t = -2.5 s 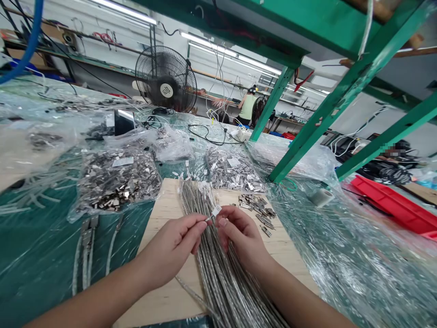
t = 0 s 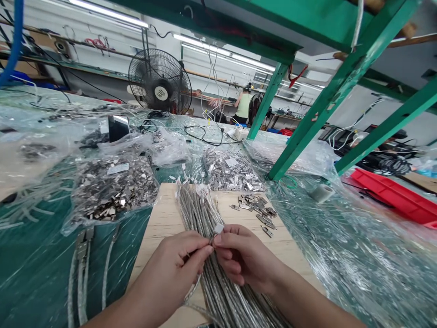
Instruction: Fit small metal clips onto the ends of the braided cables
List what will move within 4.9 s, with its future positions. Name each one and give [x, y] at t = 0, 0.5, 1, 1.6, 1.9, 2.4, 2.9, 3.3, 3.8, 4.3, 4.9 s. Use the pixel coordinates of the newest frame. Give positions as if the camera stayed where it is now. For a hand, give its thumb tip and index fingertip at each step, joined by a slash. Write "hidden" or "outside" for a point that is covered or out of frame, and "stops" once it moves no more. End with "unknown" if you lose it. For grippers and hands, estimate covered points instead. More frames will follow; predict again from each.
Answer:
braided silver cable: [189, 295] [211, 294] [173, 264] [177, 270] [174, 275] [170, 286] [172, 299] [172, 299] [170, 301] [168, 301] [165, 303]
small metal clip: [267, 231] [267, 231] [267, 231] [267, 231] [266, 228] [260, 219] [214, 206] [211, 220] [211, 223] stops
left hand: [213, 246]/[212, 269] [222, 249]/[218, 230] [189, 212]/[194, 203] [186, 206]/[187, 206] [188, 214]/[187, 206] [191, 219]/[194, 221] [200, 229]/[207, 227] [201, 228]/[199, 245] [202, 227]/[202, 246] [202, 228]/[205, 245] [203, 228]/[206, 244]
right hand: [215, 239]/[225, 249] [216, 240]/[226, 250] [211, 238]/[213, 245] [263, 197]/[265, 206] [272, 231]/[275, 236] [264, 231]/[264, 234] [217, 208]/[217, 207] [213, 222]/[213, 221] stops

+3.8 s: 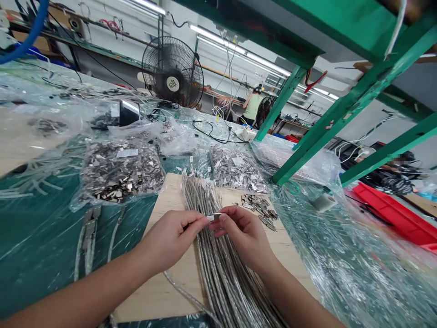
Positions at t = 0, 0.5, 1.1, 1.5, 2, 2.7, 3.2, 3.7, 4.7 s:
braided silver cable: [173, 283] [172, 283] [169, 285] [168, 286] [165, 286] [163, 288] [163, 287] [171, 287] [171, 285]
left hand: [209, 218]/[207, 236] [209, 219]/[209, 236] [211, 218]/[211, 234] [211, 219]/[211, 235] [209, 216]/[206, 222] [209, 218]/[204, 232] [212, 221]/[209, 231] [208, 220]/[209, 219] [208, 221]/[209, 225]
right hand: [220, 214]/[219, 215] [220, 215]/[218, 217] [219, 214]/[217, 215] [219, 214]/[218, 218] [216, 217]/[211, 219] [215, 219]/[208, 222] [214, 221]/[206, 223] [219, 215]/[212, 218] [219, 216]/[212, 220]

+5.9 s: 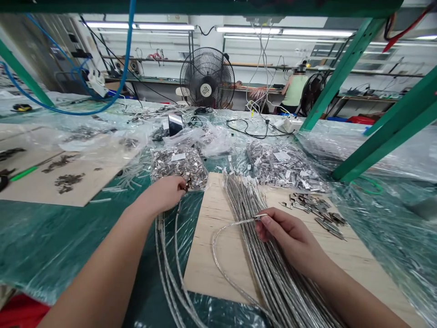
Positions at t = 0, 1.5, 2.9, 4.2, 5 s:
braided silver cable: [215, 255] [237, 269] [241, 274] stops
small metal clip cover: [187, 186] [249, 216] [256, 220] stops
left hand: [187, 188]/[187, 190] [256, 220]/[262, 216] [259, 222]/[265, 219] stops
right hand: [263, 217]/[258, 227] [269, 209]/[266, 225] [269, 210]/[266, 227] stops

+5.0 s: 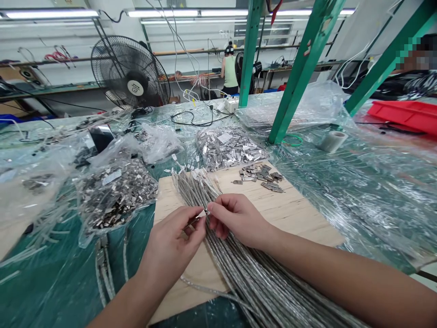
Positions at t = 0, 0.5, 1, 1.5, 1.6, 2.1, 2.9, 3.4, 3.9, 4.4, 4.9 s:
braided silver cable: [191, 284] [190, 285] [188, 285] [184, 282] [182, 281] [178, 279] [177, 274] [178, 278] [179, 270] [182, 261] [185, 267]
small metal clip cover: [201, 214] [201, 215] [200, 213] [202, 209] [201, 210] [200, 208] [203, 209] [207, 210] [207, 200] [208, 202] [208, 208]
left hand: [203, 220]/[206, 214] [203, 220]/[206, 215] [204, 219]/[207, 209] [198, 217]/[200, 210] [197, 217]/[200, 211] [195, 214]/[199, 213] [200, 211]/[200, 214] [205, 216]/[202, 221] [201, 210]/[199, 215] [202, 211]/[208, 215] [206, 213]/[204, 234]
right hand: [206, 204]/[212, 221] [205, 204]/[212, 222] [206, 204]/[210, 223] [207, 201]/[207, 218] [207, 201]/[206, 218] [207, 202]/[202, 206] [205, 200]/[207, 212] [207, 199]/[208, 212] [212, 197]/[206, 203] [208, 204]/[204, 210] [208, 197]/[211, 213]

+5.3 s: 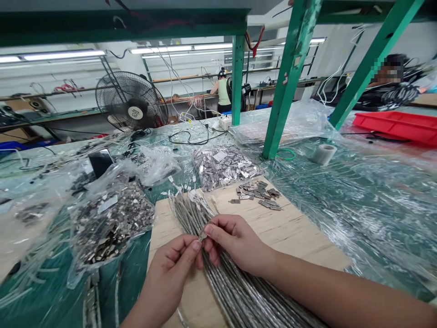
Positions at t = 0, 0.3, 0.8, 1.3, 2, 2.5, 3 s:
braided silver cable: [180, 315] [179, 312] [180, 311] [183, 313] [184, 315] [186, 323] [183, 321]
small metal clip cover: [203, 234] [206, 227] [210, 230] [213, 236] [203, 230] [203, 239] [202, 238]
left hand: [202, 240]/[202, 264] [201, 240]/[201, 262] [201, 243]/[199, 266] [200, 245]/[201, 270] [200, 245]/[202, 262] [199, 246]/[196, 273] [197, 242]/[199, 263]
right hand: [203, 226]/[208, 245] [200, 234]/[202, 245] [199, 240]/[207, 246] [203, 243]/[206, 251] [210, 232]/[211, 230] [206, 229]/[211, 250] [204, 233]/[207, 249]

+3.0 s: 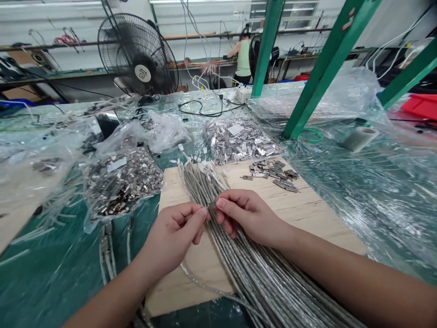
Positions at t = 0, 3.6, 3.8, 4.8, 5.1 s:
small metal clip: [212, 209] [39, 273] stops
small metal clip cover: [212, 207] [37, 271] stops
braided silver cable: hidden hidden hidden [208, 240] [180, 235]
left hand: [208, 208]/[208, 228] outside outside [192, 189]/[195, 190] [138, 164]/[146, 160]
right hand: [216, 201]/[218, 217] [211, 224]/[212, 214] [208, 236]/[210, 213] [214, 224]/[202, 216] [212, 247]/[200, 253]

